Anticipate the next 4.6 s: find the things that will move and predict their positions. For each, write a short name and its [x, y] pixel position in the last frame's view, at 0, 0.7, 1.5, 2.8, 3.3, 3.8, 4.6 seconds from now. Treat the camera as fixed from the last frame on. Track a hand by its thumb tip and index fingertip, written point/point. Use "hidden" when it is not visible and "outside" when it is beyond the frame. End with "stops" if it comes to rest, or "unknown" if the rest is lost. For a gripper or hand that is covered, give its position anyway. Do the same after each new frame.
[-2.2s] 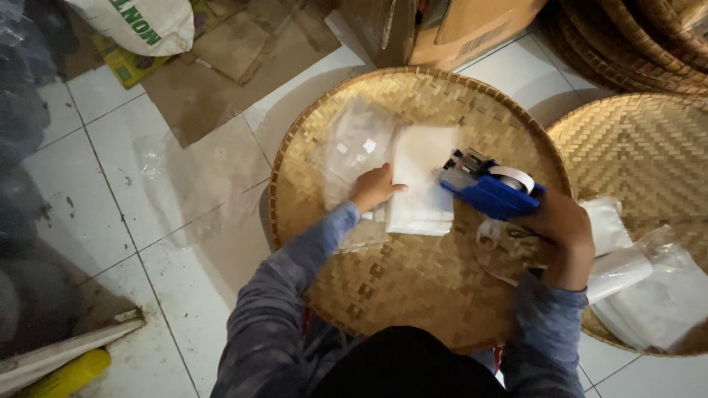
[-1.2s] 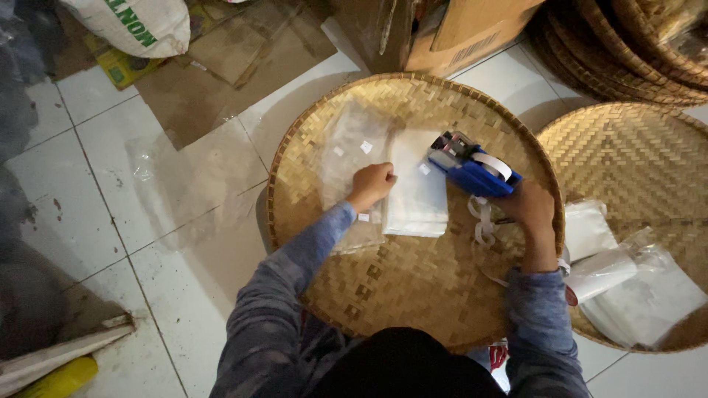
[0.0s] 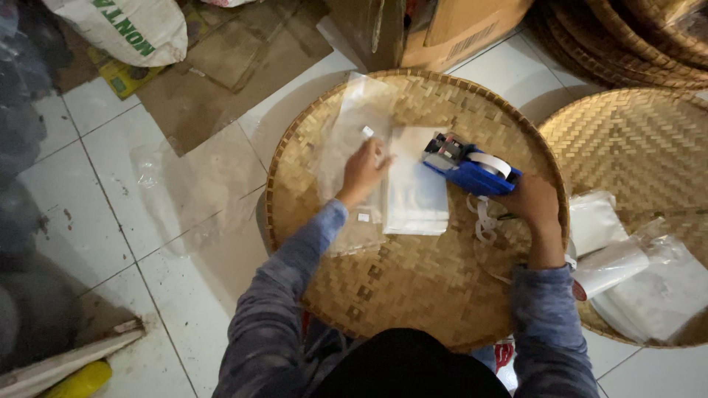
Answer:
left hand: [395, 158]/[380, 145] [404, 182]/[387, 183] [402, 175]/[384, 165] [397, 168]/[388, 170] stops

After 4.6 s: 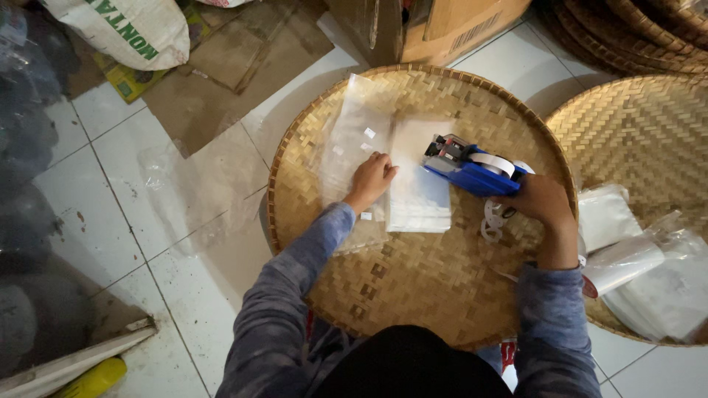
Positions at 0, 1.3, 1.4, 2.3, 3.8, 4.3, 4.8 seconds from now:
blue price label gun: [473, 170] [475, 170] [475, 171] [476, 170] [470, 170] [502, 146] [471, 169]
clear plastic bag: hidden hidden hidden hidden [421, 170] [421, 170] [371, 151]
left hand: [399, 168]/[388, 167] [399, 166]/[389, 168] [399, 166]/[390, 168] [398, 165]/[390, 168] [401, 171]/[388, 171] [400, 166]/[389, 168] [375, 150]/[359, 130]
right hand: [493, 203]/[514, 189] [493, 202]/[511, 185] [494, 202]/[513, 186] [495, 202]/[515, 189] [493, 200]/[512, 180] [506, 173]/[521, 153] [491, 194]/[508, 178]

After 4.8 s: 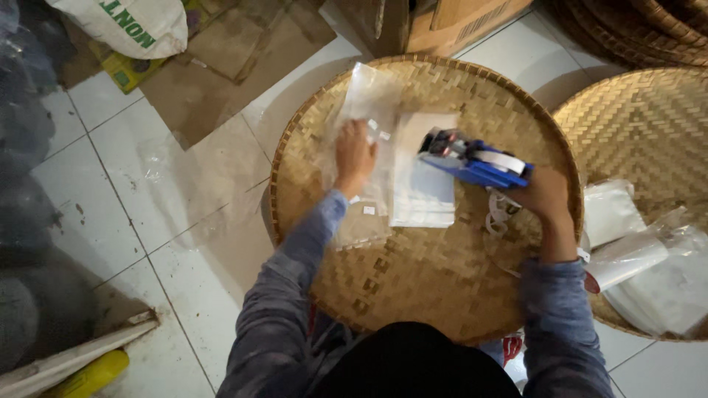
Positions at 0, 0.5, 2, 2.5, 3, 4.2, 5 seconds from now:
blue price label gun: [476, 163] [486, 173] [481, 171] [476, 175] [472, 177] stops
clear plastic bag: hidden [426, 167] [409, 134] [362, 130] hidden hidden hidden
left hand: [378, 142]/[362, 122] [402, 164]/[386, 153] [381, 142]/[376, 148] [396, 160]/[382, 159] [393, 153]/[389, 152] [384, 150]/[381, 149] [370, 173]/[377, 171]
right hand: [495, 188]/[513, 172] [511, 202]/[533, 192] [503, 201]/[519, 182] [500, 199]/[517, 185] [496, 207]/[511, 187] [494, 210]/[504, 189] [496, 210]/[510, 189]

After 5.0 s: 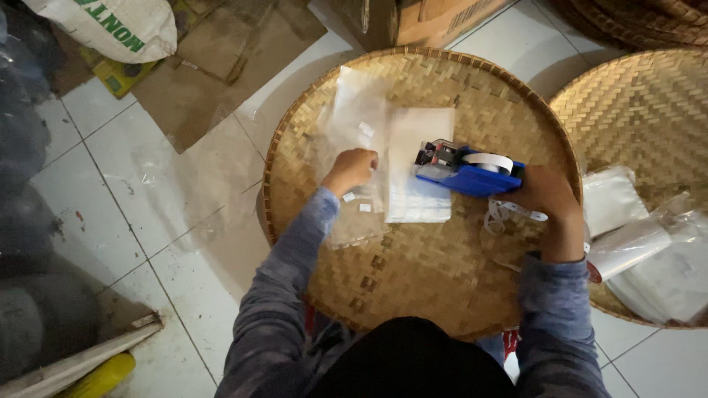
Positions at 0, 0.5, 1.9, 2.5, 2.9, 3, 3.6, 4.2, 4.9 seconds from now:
blue price label gun: [470, 171] [472, 170] [489, 162] [486, 158] [485, 156] [484, 157] [489, 143] [503, 160] [483, 156]
white label backing strip: [501, 214] [504, 214] [503, 209] [501, 209] [507, 208] [511, 210] [518, 204] [531, 212] [519, 219]
clear plastic bag: hidden hidden hidden hidden hidden hidden [435, 154] [435, 157] [414, 134]
left hand: [367, 169]/[374, 166] [394, 164]/[380, 169] [366, 136]/[357, 140] [412, 175]/[397, 142] [400, 152]/[384, 141] [405, 151]/[392, 138] [413, 149]/[401, 159] [419, 162]/[404, 160] [389, 131]/[385, 133]
right hand: [496, 202]/[510, 179] [499, 200]/[512, 178] [510, 191]/[530, 172] [505, 188]/[524, 170] [503, 185]/[517, 162] [504, 186]/[515, 163] [500, 170]/[507, 141] [523, 191]/[543, 172] [509, 189]/[517, 170]

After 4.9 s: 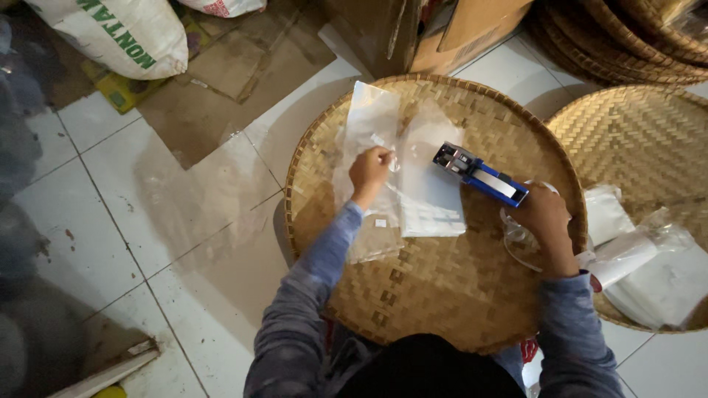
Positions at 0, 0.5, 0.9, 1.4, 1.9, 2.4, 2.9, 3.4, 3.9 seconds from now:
blue price label gun: [481, 176] [484, 177] [467, 171] [497, 187] [489, 184] [486, 184] [488, 171] stops
white label backing strip: [517, 234] [512, 234] [502, 229] [507, 239] [504, 235] [502, 233] [502, 223] [503, 220] [494, 222]
clear plastic bag: [416, 155] [360, 156] [363, 158] hidden hidden hidden hidden hidden hidden
clear plastic bag: hidden [433, 179] [433, 179] [431, 176] [423, 174] [355, 143] [366, 158] hidden hidden
clear plastic bag: hidden hidden hidden hidden hidden [432, 179] [432, 179] [430, 174] [424, 164]
left hand: [394, 152]/[389, 154] [366, 138]/[351, 125] [418, 180]/[397, 175] [409, 167]/[401, 173] [417, 173]/[406, 175] [357, 140]/[334, 123] [422, 188]/[402, 184] [408, 173]/[403, 176] [410, 173]/[401, 171]
right hand: [507, 206]/[512, 189] [502, 204]/[515, 188] [490, 196]/[502, 181] [514, 220]/[531, 202] [504, 215]/[522, 199] [501, 215]/[522, 204] [507, 197]/[522, 182] [507, 202]/[521, 187] [502, 202]/[524, 190]

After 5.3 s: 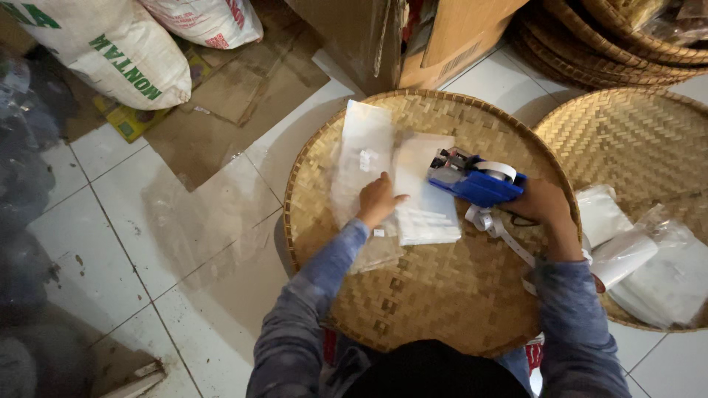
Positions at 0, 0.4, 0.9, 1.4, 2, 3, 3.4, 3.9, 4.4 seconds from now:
blue price label gun: [478, 181] [492, 168] [485, 183] [485, 182] [485, 182] [480, 184] [486, 185] stops
clear plastic bag: [426, 186] [423, 185] [383, 164] [386, 150] [365, 170] hidden hidden hidden hidden
clear plastic bag: hidden hidden hidden hidden hidden [425, 185] [425, 185] [421, 185] [413, 170]
left hand: [410, 197]/[386, 183] [405, 189]/[389, 185] [383, 168]/[379, 167] [354, 148]/[350, 152] [407, 192]/[388, 185] [401, 186]/[393, 189] [407, 189]/[391, 190] [394, 177]/[388, 182] [388, 168]/[380, 164]
right hand: [497, 206]/[515, 192] [505, 197]/[521, 176] [505, 210]/[524, 198] [506, 210]/[524, 193] [502, 208]/[521, 193] [498, 207]/[514, 191] [506, 213]/[524, 199] stops

